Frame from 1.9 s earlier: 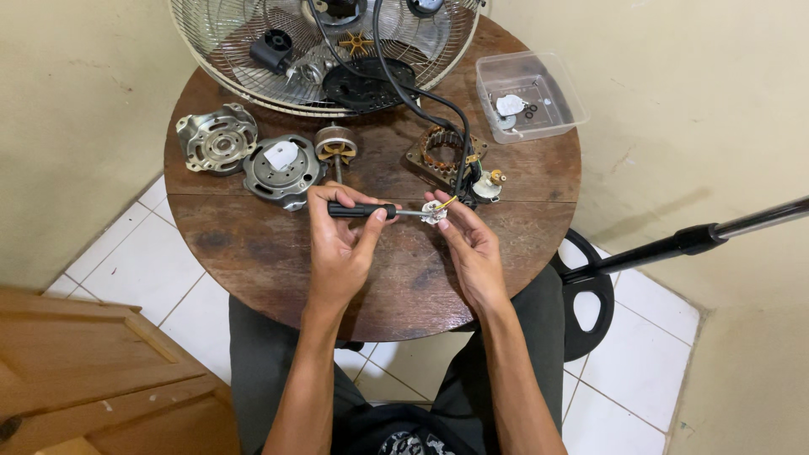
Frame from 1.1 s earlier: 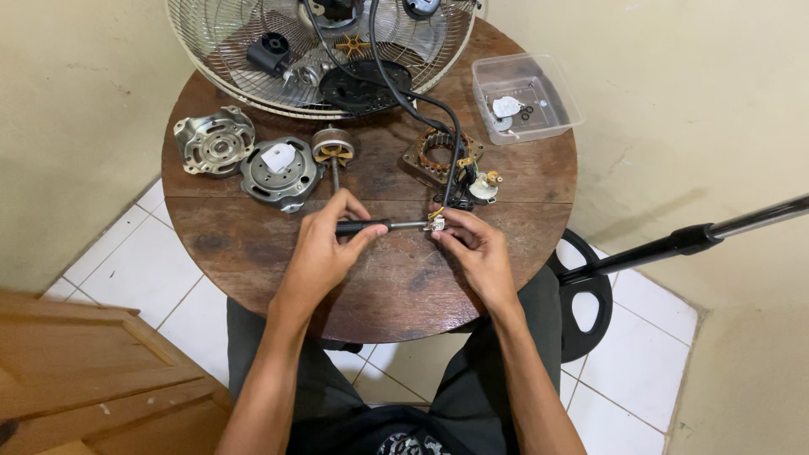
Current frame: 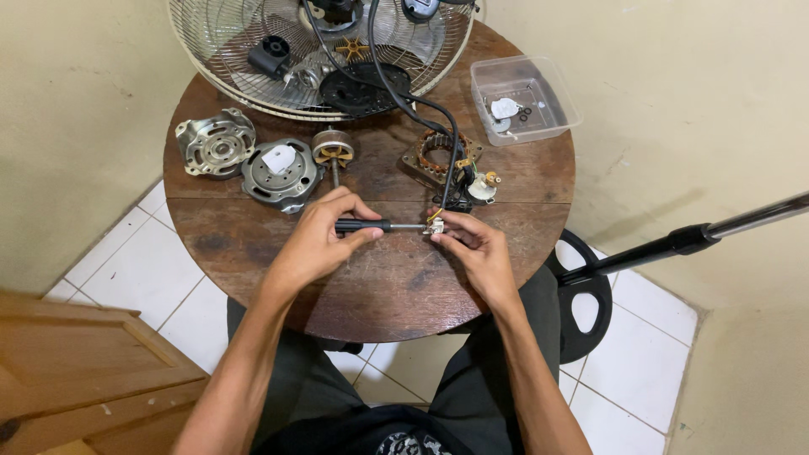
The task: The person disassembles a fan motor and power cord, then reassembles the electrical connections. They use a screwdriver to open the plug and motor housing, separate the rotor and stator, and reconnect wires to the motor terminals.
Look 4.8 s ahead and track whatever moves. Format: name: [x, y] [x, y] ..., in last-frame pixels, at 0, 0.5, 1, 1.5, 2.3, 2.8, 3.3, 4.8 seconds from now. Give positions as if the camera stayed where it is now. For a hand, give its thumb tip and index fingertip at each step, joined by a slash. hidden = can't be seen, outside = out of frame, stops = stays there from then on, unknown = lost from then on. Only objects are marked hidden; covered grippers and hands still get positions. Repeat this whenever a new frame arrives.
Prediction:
black-handled screwdriver: [382, 226] [381, 229] [381, 230] [392, 230] [390, 233] [391, 222] [406, 222] [420, 232]
left hand: [382, 235]/[375, 221] [376, 215]/[371, 236] [381, 233]/[376, 237] [381, 241]/[373, 231] [382, 243]/[392, 223] [399, 234]/[398, 211] [425, 231]/[414, 209] [430, 239]/[424, 222]
right hand: [437, 238]/[436, 210] [439, 238]/[439, 210] [442, 237]/[443, 209] [445, 233]/[446, 208] [443, 232]/[445, 204] [441, 228]/[444, 210] [451, 220]/[441, 208] [460, 218]/[448, 218]

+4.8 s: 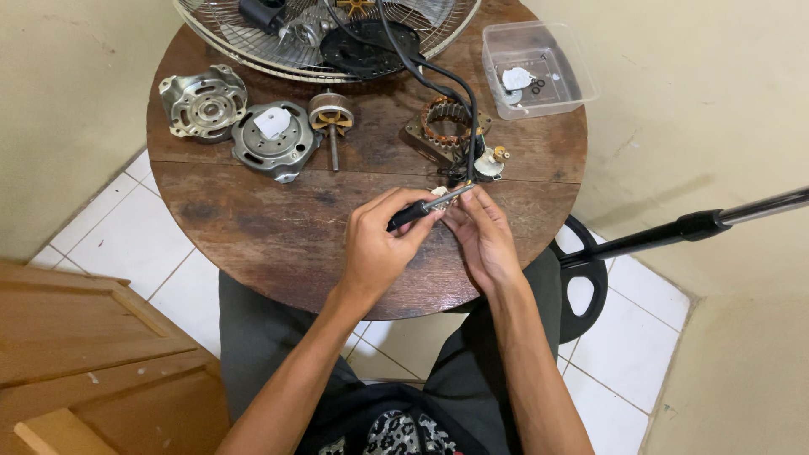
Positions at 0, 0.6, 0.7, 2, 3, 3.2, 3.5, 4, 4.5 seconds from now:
black-handled screwdriver: [427, 207] [430, 209] [430, 209] [399, 209] [406, 228] [406, 228] [412, 223] stops
white plug insert on black power cord: [440, 197] [437, 195] [435, 193] [436, 181] [436, 190] stops
left hand: [438, 215]/[432, 196] [425, 218]/[429, 193] [425, 218]/[429, 193] [405, 218]/[412, 188] [404, 240]/[414, 214] stops
right hand: [468, 195]/[456, 194] [464, 202]/[454, 192] [463, 203]/[455, 192] [457, 191]/[448, 179] stops

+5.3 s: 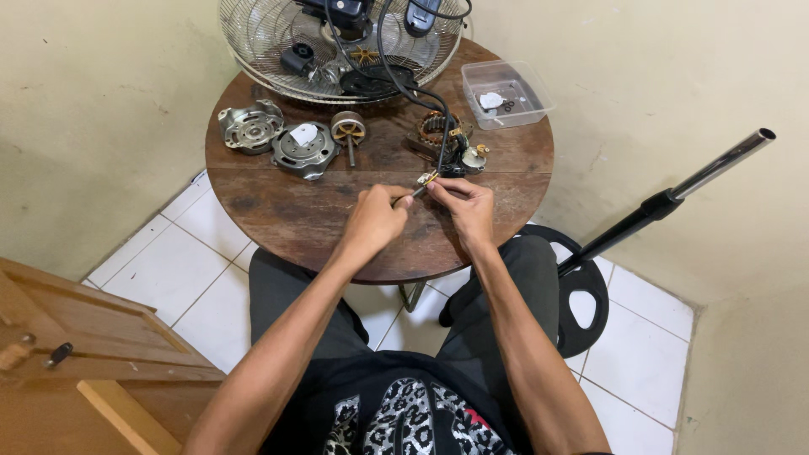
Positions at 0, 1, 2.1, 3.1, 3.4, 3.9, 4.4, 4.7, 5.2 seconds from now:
black-handled screwdriver: [404, 200] [405, 205] [401, 204] [396, 166] [402, 168] [398, 160] [402, 167] [398, 169] [395, 161]
white plug insert on black power cord: [426, 179] [432, 173] [429, 178] [425, 129] [431, 126] [436, 127] [438, 134] [432, 140] [425, 147]
left hand: [406, 200]/[410, 194] [400, 203]/[398, 209] [393, 197]/[399, 199] [397, 177]/[391, 157] [397, 175]/[406, 174] [402, 170]/[398, 150] [403, 171]/[406, 162] [394, 163]/[403, 157] [398, 166]/[397, 154]
right hand: [432, 187]/[433, 178] [436, 187]/[438, 175] [437, 191]/[438, 177] [429, 145]/[434, 123] [436, 143]/[441, 123] [435, 143]/[454, 108] [435, 149]/[445, 123] [428, 154]/[438, 127] [424, 160]/[430, 136]

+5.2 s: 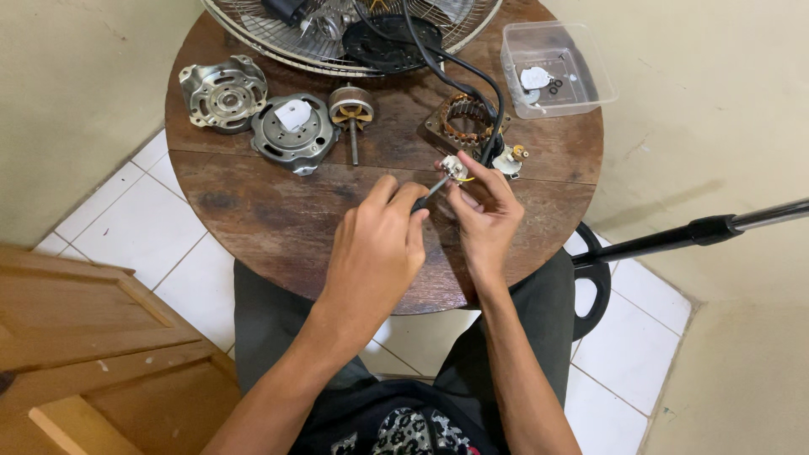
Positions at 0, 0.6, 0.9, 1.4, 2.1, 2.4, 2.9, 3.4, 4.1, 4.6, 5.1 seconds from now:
white plug insert on black power cord: [454, 168] [459, 169] [459, 170] [459, 162] [464, 153] [461, 151] [454, 147] [454, 145] [465, 140] stops
left hand: [422, 212]/[423, 194] [404, 204]/[421, 194] [420, 206]/[427, 180] [422, 201]/[438, 162] [420, 212]/[438, 173] [418, 209]/[437, 170] [418, 215]/[433, 169] [428, 191]/[436, 161] [427, 193]/[438, 159] [415, 216]/[439, 163] [425, 190]/[443, 167]
right hand: [451, 183]/[462, 154] [452, 186]/[468, 153] [466, 183]/[470, 154] [466, 176]/[471, 141] [475, 170]/[479, 143] [469, 169]/[477, 143] [457, 163]/[474, 140] [458, 163]/[470, 137] [472, 159]/[484, 132] [467, 160]/[484, 134] [471, 164]/[487, 138]

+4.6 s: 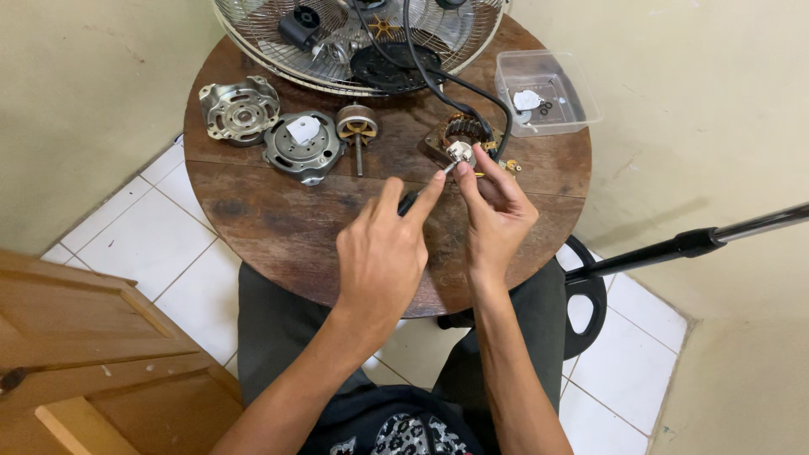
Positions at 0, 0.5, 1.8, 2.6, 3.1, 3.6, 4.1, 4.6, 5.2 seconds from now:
black-handled screwdriver: [416, 197] [427, 196] [425, 205] [424, 206] [422, 218] [420, 211] [406, 213] [409, 176] [402, 170]
white plug insert on black power cord: [460, 153] [465, 155] [468, 167] [468, 161] [465, 170] [464, 171] [457, 174] [444, 177] [453, 173]
left hand: [416, 219]/[439, 171] [427, 196]/[443, 176] [417, 208]/[431, 197] [428, 224]/[430, 193] [413, 214]/[433, 202] [416, 213]/[429, 198] [410, 209]/[419, 198] [434, 184]/[431, 179] [418, 179]/[411, 180]
right hand: [464, 171]/[481, 147] [468, 174]/[483, 151] [466, 186]/[478, 163] [466, 180]/[480, 159] [465, 188]/[477, 168] [461, 188]/[473, 169] [457, 189]/[467, 169] [443, 195]/[454, 174] [460, 185]/[462, 171]

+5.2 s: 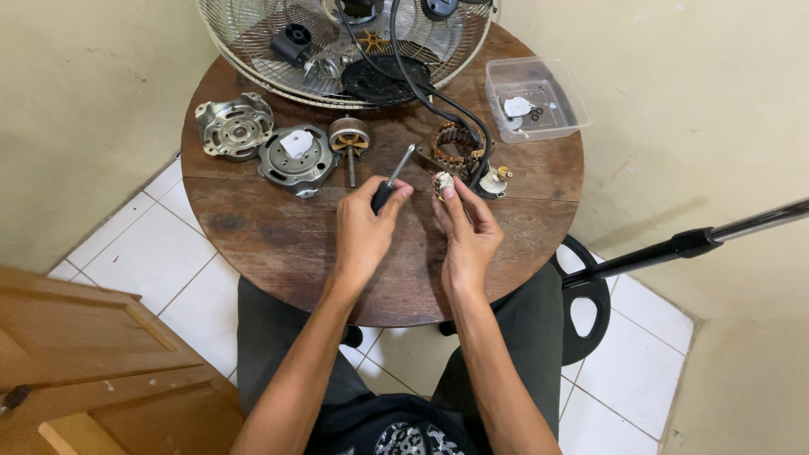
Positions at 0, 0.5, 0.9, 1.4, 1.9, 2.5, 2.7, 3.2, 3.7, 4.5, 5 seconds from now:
black-handled screwdriver: [392, 181] [400, 177] [393, 175] [423, 195] [412, 184] [405, 177] [406, 176] [406, 182] [407, 188] [399, 177] [421, 201]
white plug insert on black power cord: [442, 182] [444, 192] [433, 206] [436, 208] [427, 209] [422, 203] [421, 202] [420, 208] [421, 211] [418, 205] hidden
left hand: [407, 189]/[401, 190] [403, 185]/[397, 186] [402, 182]/[394, 185] [440, 213]/[434, 198] [426, 198]/[425, 190] [422, 192]/[419, 181] [422, 191]/[418, 182] [424, 197]/[417, 186] [424, 203]/[419, 189] [414, 189]/[412, 186] [448, 217]/[439, 206]
right hand: [449, 193]/[451, 179] [454, 199]/[457, 183] [441, 208]/[478, 189] [453, 207]/[468, 192] [453, 238]/[466, 185] [419, 257]/[472, 162] [404, 267]/[452, 162] [469, 211]/[471, 181] [423, 249]/[437, 190] [489, 260]/[515, 146] [582, 234]/[525, 154]

